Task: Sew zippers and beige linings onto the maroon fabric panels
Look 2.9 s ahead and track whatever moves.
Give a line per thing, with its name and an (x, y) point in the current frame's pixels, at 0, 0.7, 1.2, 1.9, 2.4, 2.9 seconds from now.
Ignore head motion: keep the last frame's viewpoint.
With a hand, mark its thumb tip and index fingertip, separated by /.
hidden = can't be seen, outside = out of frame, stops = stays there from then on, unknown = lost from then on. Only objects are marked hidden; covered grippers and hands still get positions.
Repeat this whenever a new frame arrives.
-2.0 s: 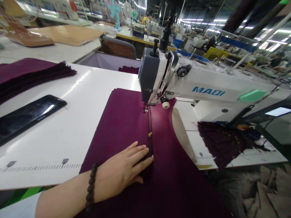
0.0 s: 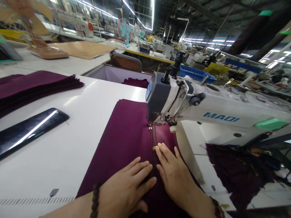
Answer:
maroon fabric panel with zipper and beige lining: (149, 160) (147, 142) (144, 137) stops
left hand: (151, 213)/(157, 180) (151, 172)/(155, 155) (149, 157)/(154, 144) (145, 173)/(153, 147) (150, 170)/(154, 147) (148, 172)/(154, 148)
right hand: (162, 163)/(155, 148) (158, 141)/(153, 130) (155, 134)/(152, 130) stops

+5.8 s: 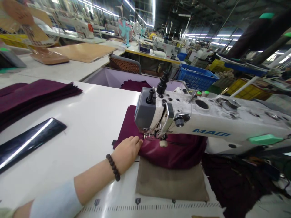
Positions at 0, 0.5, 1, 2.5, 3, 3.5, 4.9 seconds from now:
maroon fabric panel with zipper and beige lining: (166, 148) (168, 148) (168, 147) (171, 147) (173, 147) (171, 148) (163, 150)
left hand: (137, 146)/(141, 146) (136, 148)/(143, 143) (139, 149)/(145, 149) (142, 144)/(147, 149) (145, 140)/(143, 143) (146, 157)/(142, 144) (144, 153)/(145, 141)

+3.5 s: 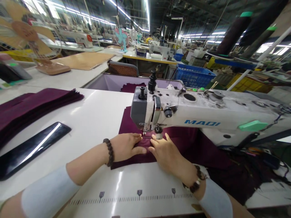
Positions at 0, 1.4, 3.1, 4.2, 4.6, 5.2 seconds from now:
maroon fabric panel with zipper and beige lining: (168, 142) (161, 146) (161, 147) (157, 146) stops
left hand: (145, 152)/(142, 141) (144, 150)/(144, 138) (144, 147)/(144, 137) (144, 148)/(144, 137) (144, 148)/(144, 137) (144, 159)/(145, 142)
right hand: (149, 147)/(150, 145) (151, 150)/(147, 138) (231, 114)/(203, 112) (153, 144)/(147, 135) stops

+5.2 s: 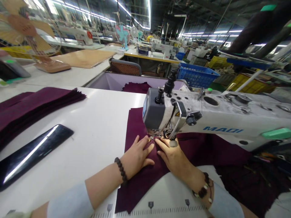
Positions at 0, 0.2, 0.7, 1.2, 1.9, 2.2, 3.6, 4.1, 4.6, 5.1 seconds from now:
maroon fabric panel with zipper and beige lining: (166, 151) (166, 150) (166, 149) (165, 149) (165, 148) (170, 155) (162, 169) (162, 167) (164, 175) (171, 194)
left hand: (153, 164)/(153, 145) (153, 163)/(153, 145) (154, 160)/(153, 141) (154, 157)/(153, 141) (150, 156)/(153, 142) (142, 145)/(147, 140) (151, 166)/(155, 149) (151, 165)/(154, 148) (147, 189)/(148, 171) outside
right hand: (160, 150)/(154, 140) (160, 150)/(155, 141) (159, 147)/(154, 139) (159, 146)/(154, 138) (158, 149)/(159, 139) (169, 166)/(161, 156) (160, 165)/(154, 149) (159, 164)/(154, 148) (161, 163)/(157, 153) outside/(173, 210)

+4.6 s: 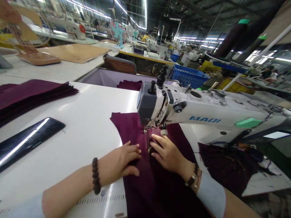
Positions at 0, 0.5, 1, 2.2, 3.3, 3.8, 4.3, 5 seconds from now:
maroon fabric panel with zipper and beige lining: (156, 162) (161, 176) (168, 190) (165, 173) (155, 177) (154, 175) (154, 175) (153, 172)
left hand: (139, 175)/(141, 160) (133, 211)/(155, 201) outside (127, 202)/(126, 198) unknown
right hand: (153, 152)/(150, 144) outside/(162, 188) outside/(153, 207) outside outside/(151, 212) outside (152, 164)/(148, 150) (152, 164)/(148, 152)

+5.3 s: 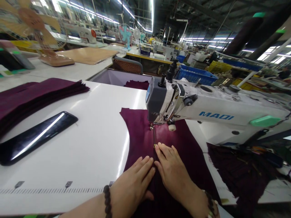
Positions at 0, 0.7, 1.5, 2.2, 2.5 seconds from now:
maroon fabric panel with zipper and beige lining: (159, 167) (158, 161) (156, 151) (157, 149) (157, 148)
left hand: (155, 199)/(155, 169) (148, 187)/(154, 161) (150, 161)/(153, 143) (149, 181)/(154, 154) (148, 174)/(153, 150)
right hand: (159, 159)/(154, 146) (157, 152)/(154, 140) (154, 135)/(153, 127) (161, 154)/(155, 141) (160, 150)/(155, 137)

